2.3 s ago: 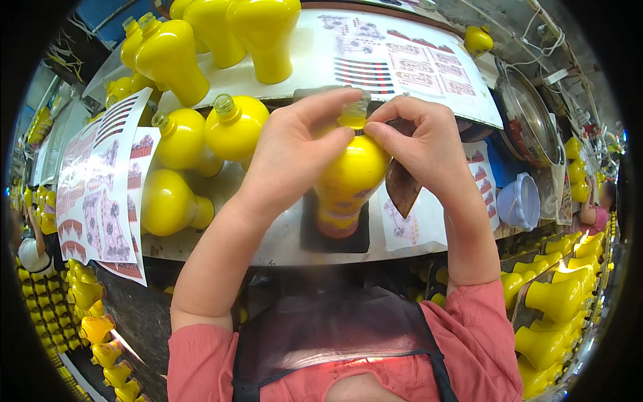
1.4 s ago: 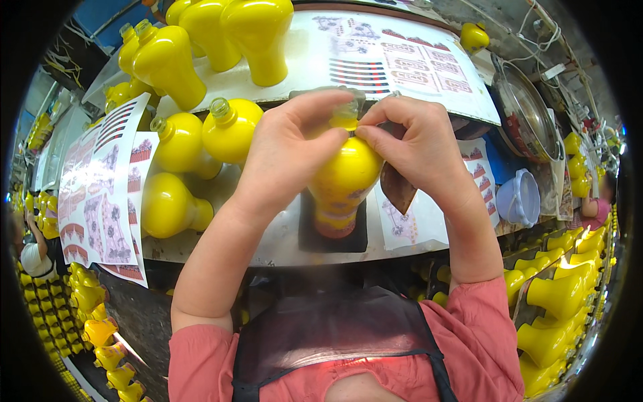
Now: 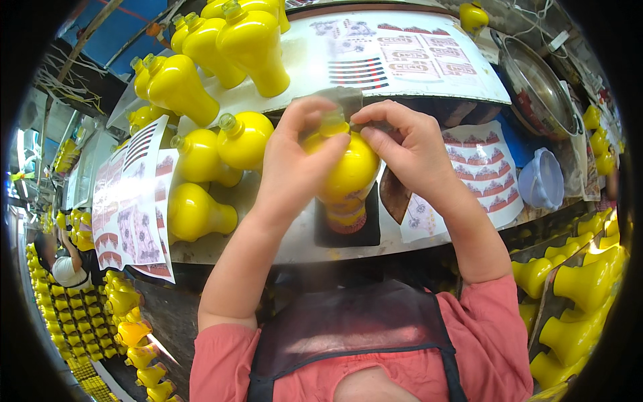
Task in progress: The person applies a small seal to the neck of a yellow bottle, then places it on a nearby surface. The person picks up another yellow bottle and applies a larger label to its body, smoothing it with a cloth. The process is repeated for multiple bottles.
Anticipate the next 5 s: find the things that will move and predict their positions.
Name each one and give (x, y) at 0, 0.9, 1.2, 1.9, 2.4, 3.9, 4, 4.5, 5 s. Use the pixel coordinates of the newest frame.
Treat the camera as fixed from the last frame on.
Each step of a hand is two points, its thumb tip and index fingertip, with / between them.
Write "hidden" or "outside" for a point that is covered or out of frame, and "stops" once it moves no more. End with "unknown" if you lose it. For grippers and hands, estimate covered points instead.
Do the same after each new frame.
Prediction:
yellow bottle with decals: (344, 171) (343, 176) (345, 175) (341, 184) (339, 196) (339, 192) (342, 191) (342, 198) (342, 205)
brown pointed scraper: (394, 196) (392, 184) (396, 185) (392, 224) hidden (391, 236) (395, 225) (393, 239) (392, 242)
left hand: (335, 131)/(331, 109) (327, 134)/(332, 105) (327, 134)/(332, 105) (341, 131)/(333, 123) (344, 156)/(338, 146) (333, 134)/(325, 123) (333, 138)/(326, 129) (337, 155)/(329, 144) (336, 163)/(331, 148)
right hand: (363, 131)/(358, 120) (348, 131)/(351, 123) (347, 134)/(351, 123) (372, 172)/(362, 155) (361, 210)/(351, 203) (364, 168)/(345, 148) (373, 161)/(359, 140) (372, 182)/(360, 167) (375, 184)/(364, 167)

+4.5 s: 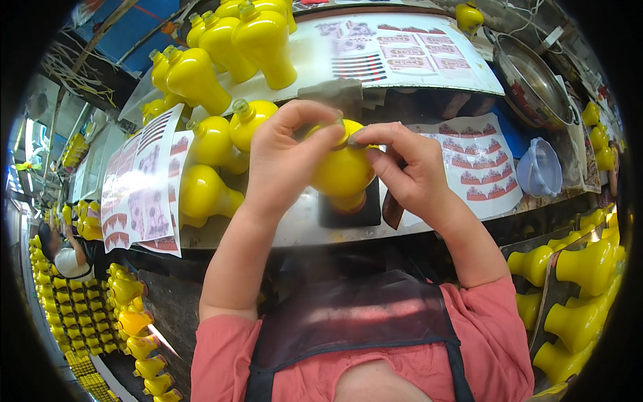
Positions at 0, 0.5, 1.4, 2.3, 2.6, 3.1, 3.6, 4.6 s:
yellow bottle with decals: (344, 169) (344, 176) (347, 169) (345, 169) (344, 168) (345, 172) (336, 182) (319, 196)
brown pointed scraper: (392, 208) (391, 211) (399, 183) (393, 185) (391, 211) (385, 205) (380, 223) (367, 221)
left hand: (339, 129)/(332, 121) (338, 137)/(334, 124) (340, 145)/(338, 111) (336, 137)/(337, 107) (322, 132)/(335, 105) (346, 132)/(336, 121) (336, 135)/(332, 124) (309, 157)/(305, 149)
right hand: (371, 156)/(359, 140) (374, 156)/(363, 140) (351, 136)/(346, 126) (352, 133)/(351, 122) (373, 150)/(362, 134) (374, 151)/(363, 134) (365, 173)/(353, 158) (350, 166)/(336, 154)

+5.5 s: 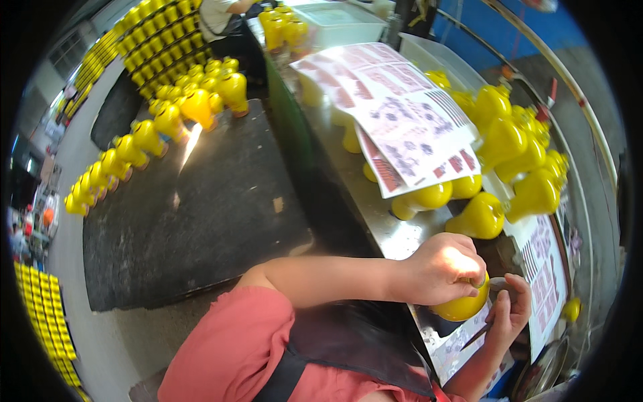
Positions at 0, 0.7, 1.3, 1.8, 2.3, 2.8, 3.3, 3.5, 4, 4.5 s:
yellow bottle with decals: (462, 301) (245, 133) (249, 112) (244, 110) stops
yellow bottle with decals: (233, 90) (233, 90) (233, 90) (233, 90) (233, 90) (235, 87) (221, 81) (202, 62) (357, 161) (478, 287)
brown pointed scraper: (476, 336) (477, 288) (464, 306) (454, 296) (460, 296) (470, 304) (466, 306) (460, 302) (461, 316) (477, 347)
thin dark neck decal strip: hidden hidden hidden hidden hidden hidden hidden hidden (369, 106) (506, 275)
left hand: (471, 295)/(472, 286) (238, 118)/(232, 119) (243, 94)/(238, 93) (250, 119)/(253, 108) (213, 94)/(212, 88) (230, 74)/(229, 71) (215, 65)/(211, 67) (196, 39)/(190, 41) (363, 78)/(349, 81) (526, 274)/(514, 261)
right hand: (501, 296)/(507, 279) (485, 240)/(483, 233) (472, 265)/(471, 262) (457, 252)/(455, 248) (463, 253)/(461, 252) (475, 264)/(473, 265) (471, 263)/(468, 265) (466, 259)/(464, 260) (469, 277)/(467, 271) (503, 305)/(510, 285)

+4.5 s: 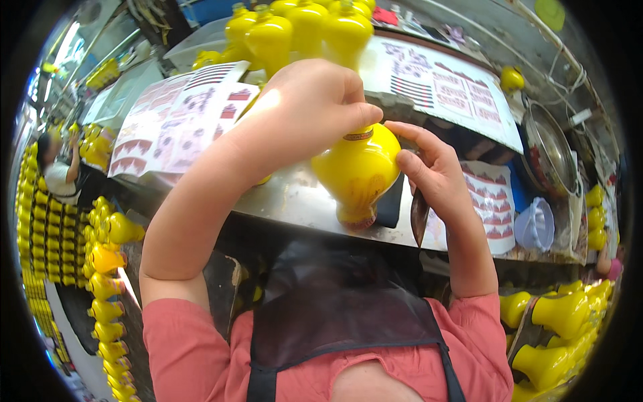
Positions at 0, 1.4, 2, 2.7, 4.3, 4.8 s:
yellow bottle with decals: (357, 169) (384, 166) (388, 168) (404, 174) (393, 184) (390, 173)
brown pointed scraper: (419, 213) (426, 180) (437, 185) (449, 194) (449, 212) (434, 211)
thin dark neck decal strip: (358, 135) (390, 128) (393, 138) (402, 147) (403, 163) (403, 146)
left hand: (368, 113)/(344, 119) (393, 128)/(392, 104) (388, 138)/(392, 105) (400, 151)/(406, 113) (401, 146)/(409, 138) (406, 131)/(406, 124)
right hand: (393, 157)/(388, 133) (400, 126)/(394, 128) (400, 140)/(399, 132) (415, 144)/(409, 137) (422, 162)/(411, 142) (423, 160)/(419, 149)

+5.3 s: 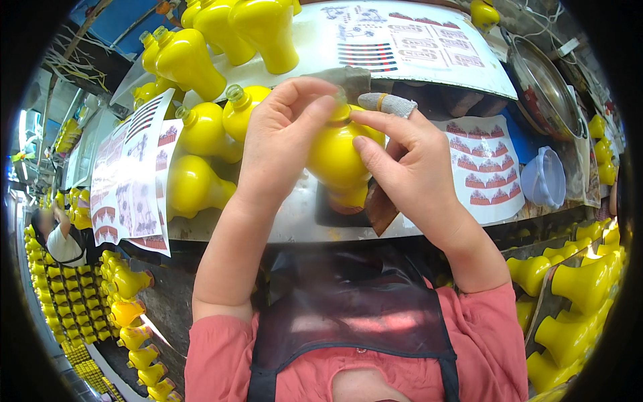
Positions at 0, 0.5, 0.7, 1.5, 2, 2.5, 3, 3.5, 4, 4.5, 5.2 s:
yellow bottle with decals: (344, 159) (342, 156) (342, 157) (340, 159) (333, 160) (336, 159) (340, 162) (343, 157) (334, 150) (329, 146) (339, 151)
brown pointed scraper: (381, 208) (376, 209) (378, 212) (396, 202) (388, 178) (391, 177) (401, 188) (402, 209) (395, 206) (380, 203) (376, 210)
thin dark neck decal strip: (341, 123) (339, 121) (340, 122) (341, 134) (327, 128) (330, 128) (337, 138) (346, 138) (334, 117) (326, 114) (335, 119)
left hand: (330, 99)/(333, 92) (327, 97)/(333, 89) (326, 99)/(333, 90) (331, 116)/(326, 105) (310, 107)/(310, 97) (313, 108)/(319, 98) (324, 122)/(326, 108) (344, 125)/(340, 111) (329, 93)/(327, 91) (322, 88)/(319, 90) (336, 96)/(329, 95)
right hand: (364, 139)/(359, 117) (360, 143)/(354, 117) (362, 146)/(356, 120) (375, 135)/(366, 118) (348, 119)/(351, 111) (350, 117)/(354, 111) (361, 127)/(357, 121) (375, 140)/(357, 116) (367, 135)/(350, 115) (358, 136)/(345, 113) (361, 147)/(350, 117)

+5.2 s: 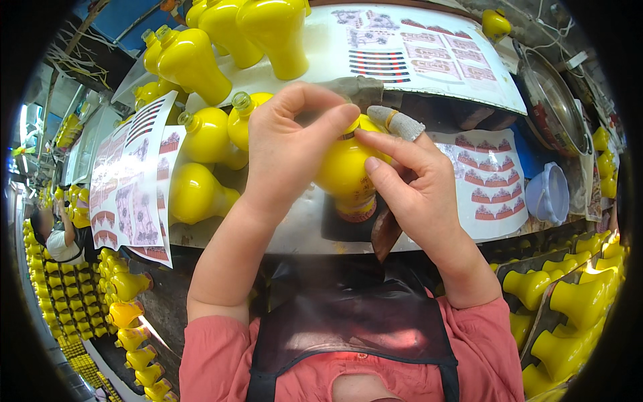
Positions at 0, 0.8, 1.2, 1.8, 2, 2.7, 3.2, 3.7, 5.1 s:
yellow bottle with decals: (351, 169) (353, 168) (351, 171) (353, 171) (355, 171) (351, 179) (355, 185) (363, 173) (362, 165)
brown pointed scraper: (386, 231) (396, 234) (394, 237) (394, 236) (395, 237) (387, 228) (393, 223) (408, 216) (435, 188)
thin dark neck decal strip: (349, 136) (353, 138) (353, 140) (353, 141) (356, 140) (356, 157) (368, 158) (386, 134) (384, 132)
right hand: (374, 165)/(363, 134) (377, 163)/(366, 139) (375, 169)/(365, 145) (377, 172)/(366, 143) (378, 170)/(370, 135) (373, 160)/(379, 152) (379, 154)/(385, 151) (399, 148)/(400, 144) (424, 121)/(418, 111)

